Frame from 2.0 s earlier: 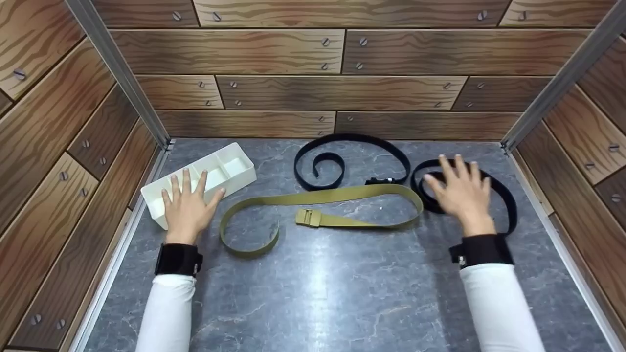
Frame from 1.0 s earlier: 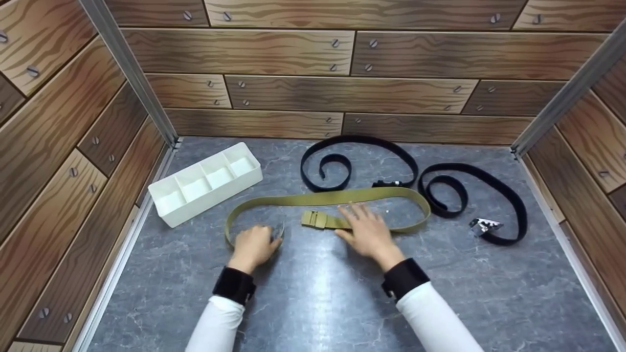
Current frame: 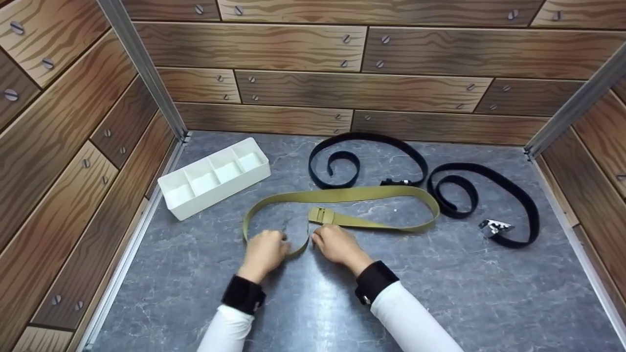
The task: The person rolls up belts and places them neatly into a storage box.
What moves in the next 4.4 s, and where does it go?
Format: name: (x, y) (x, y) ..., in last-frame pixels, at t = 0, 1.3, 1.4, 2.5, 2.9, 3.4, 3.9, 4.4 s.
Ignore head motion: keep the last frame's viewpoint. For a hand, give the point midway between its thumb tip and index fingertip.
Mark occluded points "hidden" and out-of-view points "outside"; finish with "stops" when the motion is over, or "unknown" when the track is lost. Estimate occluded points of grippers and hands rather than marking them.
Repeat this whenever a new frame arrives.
olive green canvas belt: (342, 195) (354, 193) stops
left hand: (298, 247) (295, 246) (294, 247) (290, 247) (292, 251) (289, 249) (285, 246) (276, 243)
right hand: (323, 242) (308, 247) (307, 247) (303, 245) (298, 247) (296, 245) (298, 246) (339, 220)

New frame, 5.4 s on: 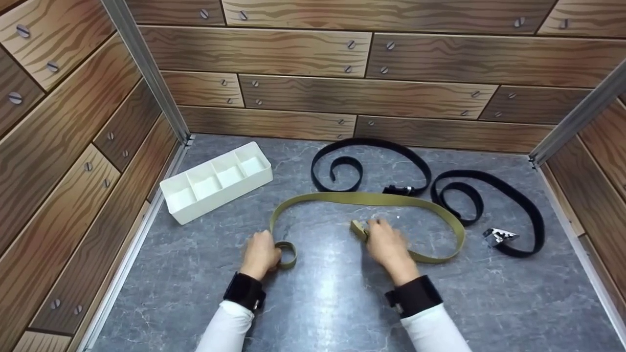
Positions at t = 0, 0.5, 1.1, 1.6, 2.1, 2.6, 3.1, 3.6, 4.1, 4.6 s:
olive green canvas belt: (362, 198) (364, 199) (366, 198) (365, 199) (363, 198) (360, 198) (356, 198) (353, 201) (353, 204) (351, 208)
right hand: (374, 235) (307, 250) (308, 256) (306, 256) (308, 258) (306, 252) (310, 252) (307, 250) (310, 253) (313, 252)

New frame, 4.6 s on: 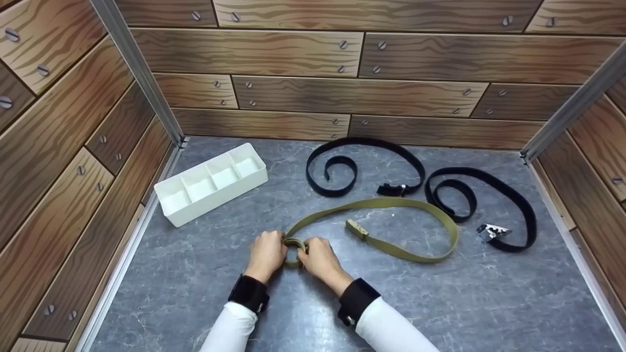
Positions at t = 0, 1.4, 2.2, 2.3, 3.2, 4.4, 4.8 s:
left hand: (292, 248) (300, 248) (304, 248) (305, 248) (300, 247) (283, 244) (281, 245)
right hand: (310, 251) (318, 257) (322, 256) (322, 257) (316, 251) (370, 246) (417, 249)

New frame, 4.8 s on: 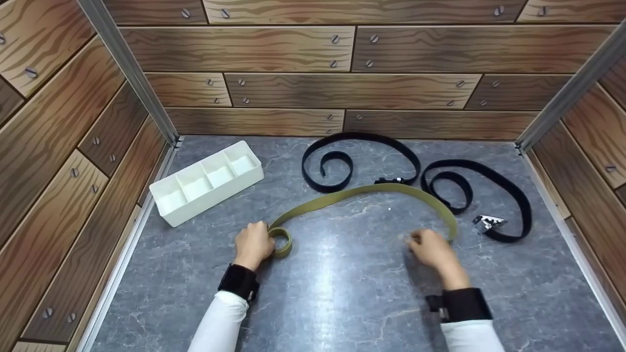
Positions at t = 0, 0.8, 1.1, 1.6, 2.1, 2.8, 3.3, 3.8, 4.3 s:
left hand: (278, 242) (291, 244) (293, 245) (297, 244) (299, 243) (304, 242) (298, 242) stops
right hand: (414, 242) (317, 241) (310, 239) (309, 242) (312, 242) (314, 241) (314, 246) (313, 239) (315, 246)

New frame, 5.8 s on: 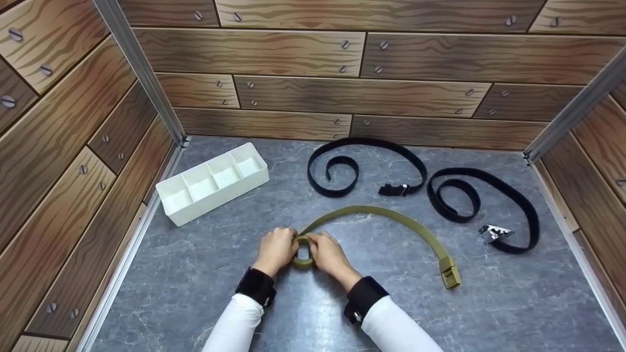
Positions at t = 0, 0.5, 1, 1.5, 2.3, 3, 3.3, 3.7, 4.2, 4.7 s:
olive green canvas belt: (358, 209) (356, 214) (353, 218) (347, 221) (330, 221) (328, 218) (330, 215) (328, 222) (327, 226) (325, 230)
left hand: (305, 244) (303, 244) (301, 244) (300, 245) (292, 245) (295, 247) (301, 247) (306, 247) stops
right hand: (318, 241) (321, 243) (319, 246) (320, 242) (348, 230) (373, 222) (324, 242) (320, 243) (320, 246) (322, 252)

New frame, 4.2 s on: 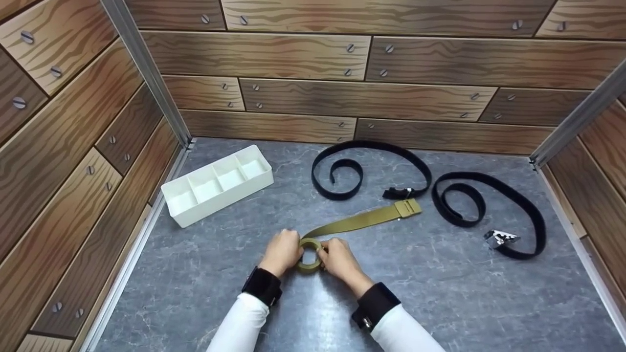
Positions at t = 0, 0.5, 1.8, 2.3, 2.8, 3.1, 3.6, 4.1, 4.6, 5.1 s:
olive green canvas belt: (331, 229) (329, 233) (321, 243) (324, 241) (323, 239) (322, 239) (318, 240) stops
right hand: (324, 250) (325, 255) (333, 241) (356, 236) (353, 238) (340, 242) (332, 254) (333, 258) (330, 252) (336, 255)

